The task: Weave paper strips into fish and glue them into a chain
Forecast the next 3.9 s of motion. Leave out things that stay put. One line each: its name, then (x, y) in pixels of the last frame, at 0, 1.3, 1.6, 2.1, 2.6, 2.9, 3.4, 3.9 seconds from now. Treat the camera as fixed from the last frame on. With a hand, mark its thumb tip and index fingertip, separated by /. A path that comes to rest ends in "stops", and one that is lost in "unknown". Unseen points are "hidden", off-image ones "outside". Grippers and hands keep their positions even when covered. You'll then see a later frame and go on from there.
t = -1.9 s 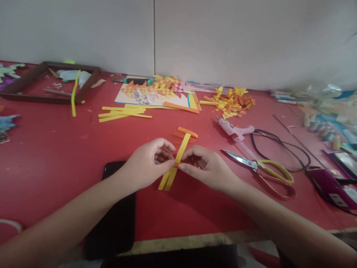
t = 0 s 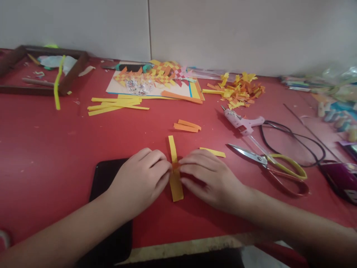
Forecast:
left hand: (168, 170)/(167, 173) (169, 179)/(167, 180) (168, 178)/(167, 179) (169, 178)/(168, 178) (170, 178)/(164, 181) (169, 177)/(165, 180) (168, 179)/(171, 179) (170, 184)/(173, 178)
right hand: (185, 174)/(179, 170) (183, 172)/(177, 161) (183, 172)/(177, 161) (183, 173)/(177, 161) (186, 173)/(179, 169) (185, 173)/(180, 169) (188, 163)/(180, 165) (187, 164)/(179, 166)

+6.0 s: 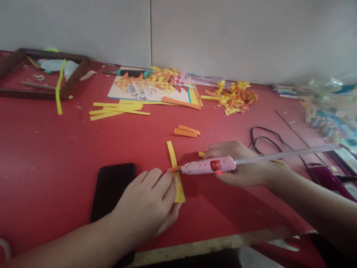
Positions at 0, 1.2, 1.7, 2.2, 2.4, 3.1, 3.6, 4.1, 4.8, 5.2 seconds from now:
yellow and orange woven paper strips: (176, 172) (176, 173) (176, 171) (177, 171) (177, 172) (178, 180) (178, 183) stops
pink hot glue gun: (209, 166) (194, 156) (217, 137) (230, 126) stops
right hand: (216, 164)/(216, 171) (210, 156)/(216, 158) unknown

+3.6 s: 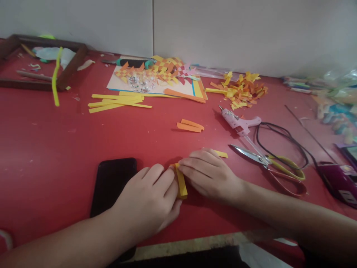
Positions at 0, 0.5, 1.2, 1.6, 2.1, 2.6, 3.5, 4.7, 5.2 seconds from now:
left hand: (178, 191)/(177, 178) (178, 192)/(176, 177) (177, 192)/(177, 179) (174, 196)/(176, 180) (173, 196)/(176, 178) (170, 199)/(177, 176) (174, 184)/(172, 183) (175, 183)/(177, 169) (176, 182)/(179, 166)
right hand: (188, 172)/(180, 171) (188, 176)/(180, 171) (187, 181)/(178, 175) (186, 180)/(177, 173) (187, 179)/(178, 172) (187, 178)/(178, 172) (188, 180)/(179, 174) (185, 178)/(186, 178) (212, 144)/(211, 144)

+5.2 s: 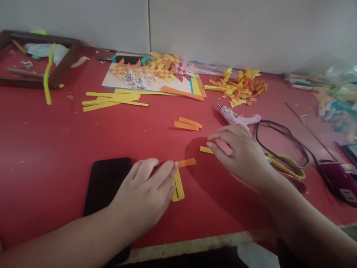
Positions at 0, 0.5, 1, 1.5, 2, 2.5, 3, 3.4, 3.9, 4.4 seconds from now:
yellow and orange woven paper strips: (178, 177) (178, 178) (175, 180) (178, 177) (182, 177) (183, 178) (180, 185) (179, 183) (178, 187) (177, 187)
left hand: (173, 182)/(176, 165) (171, 183)/(176, 163) (171, 177)/(174, 158) (176, 176)/(173, 170) (173, 173)/(175, 177) (175, 175)/(178, 176) (183, 180)/(174, 181) (181, 172)/(182, 180) (180, 176)/(180, 185) (183, 180)/(178, 188)
right hand: (211, 143)/(210, 143) (210, 147)/(210, 151) (187, 168)/(185, 165) (192, 173)/(193, 178) (197, 182)/(197, 188) (197, 180)/(201, 186) (192, 180)/(197, 175) (187, 170)/(191, 175) (184, 175)/(188, 178) (185, 173)/(186, 177)

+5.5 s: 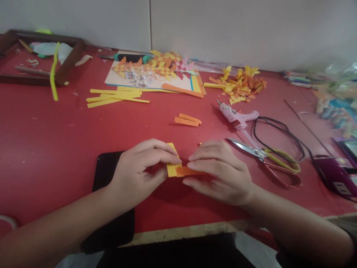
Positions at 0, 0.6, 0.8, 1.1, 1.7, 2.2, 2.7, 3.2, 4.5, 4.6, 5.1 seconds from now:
yellow and orange woven paper strips: (178, 168) (187, 157) (187, 155) (187, 159) (185, 167) (183, 166) (182, 166) (186, 175) (180, 161) stops
left hand: (163, 160)/(180, 165) (172, 160)/(177, 154) (174, 161)/(175, 154) (177, 165)/(174, 164) (170, 159)/(163, 159) (175, 165)/(176, 151) (179, 171)/(182, 157) (179, 171)/(182, 173) (164, 175)/(175, 167) (164, 177)/(174, 169) (166, 181)/(176, 172)
right hand: (185, 179)/(187, 171) (202, 156)/(199, 155) (201, 155)/(199, 154) (199, 153)/(200, 153) (198, 160)/(198, 155) (194, 162)/(192, 159) (189, 171)/(187, 167) (189, 173)/(192, 178) (187, 171)/(184, 169) stops

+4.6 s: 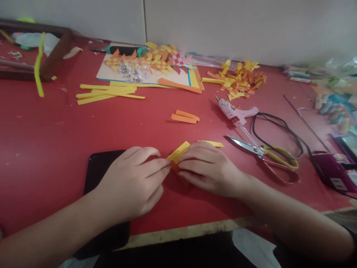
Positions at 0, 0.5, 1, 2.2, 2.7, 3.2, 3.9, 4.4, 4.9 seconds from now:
pink hot glue gun: (235, 112) (235, 112) (235, 112) (233, 114) (243, 148) (215, 160) (210, 160) (204, 156) (243, 110)
left hand: (160, 177)/(171, 168) (162, 181)/(173, 171) (163, 180)/(173, 170) (162, 184)/(176, 172) (159, 182)/(175, 176) (157, 184)/(177, 178) stops
right hand: (182, 171)/(179, 171) (184, 169)/(178, 168) (185, 165)/(180, 167) (248, 117)/(234, 108) (241, 147)/(229, 147) (220, 159)/(222, 161) (215, 159)/(227, 160) (215, 157)/(223, 156) (258, 111)/(241, 106)

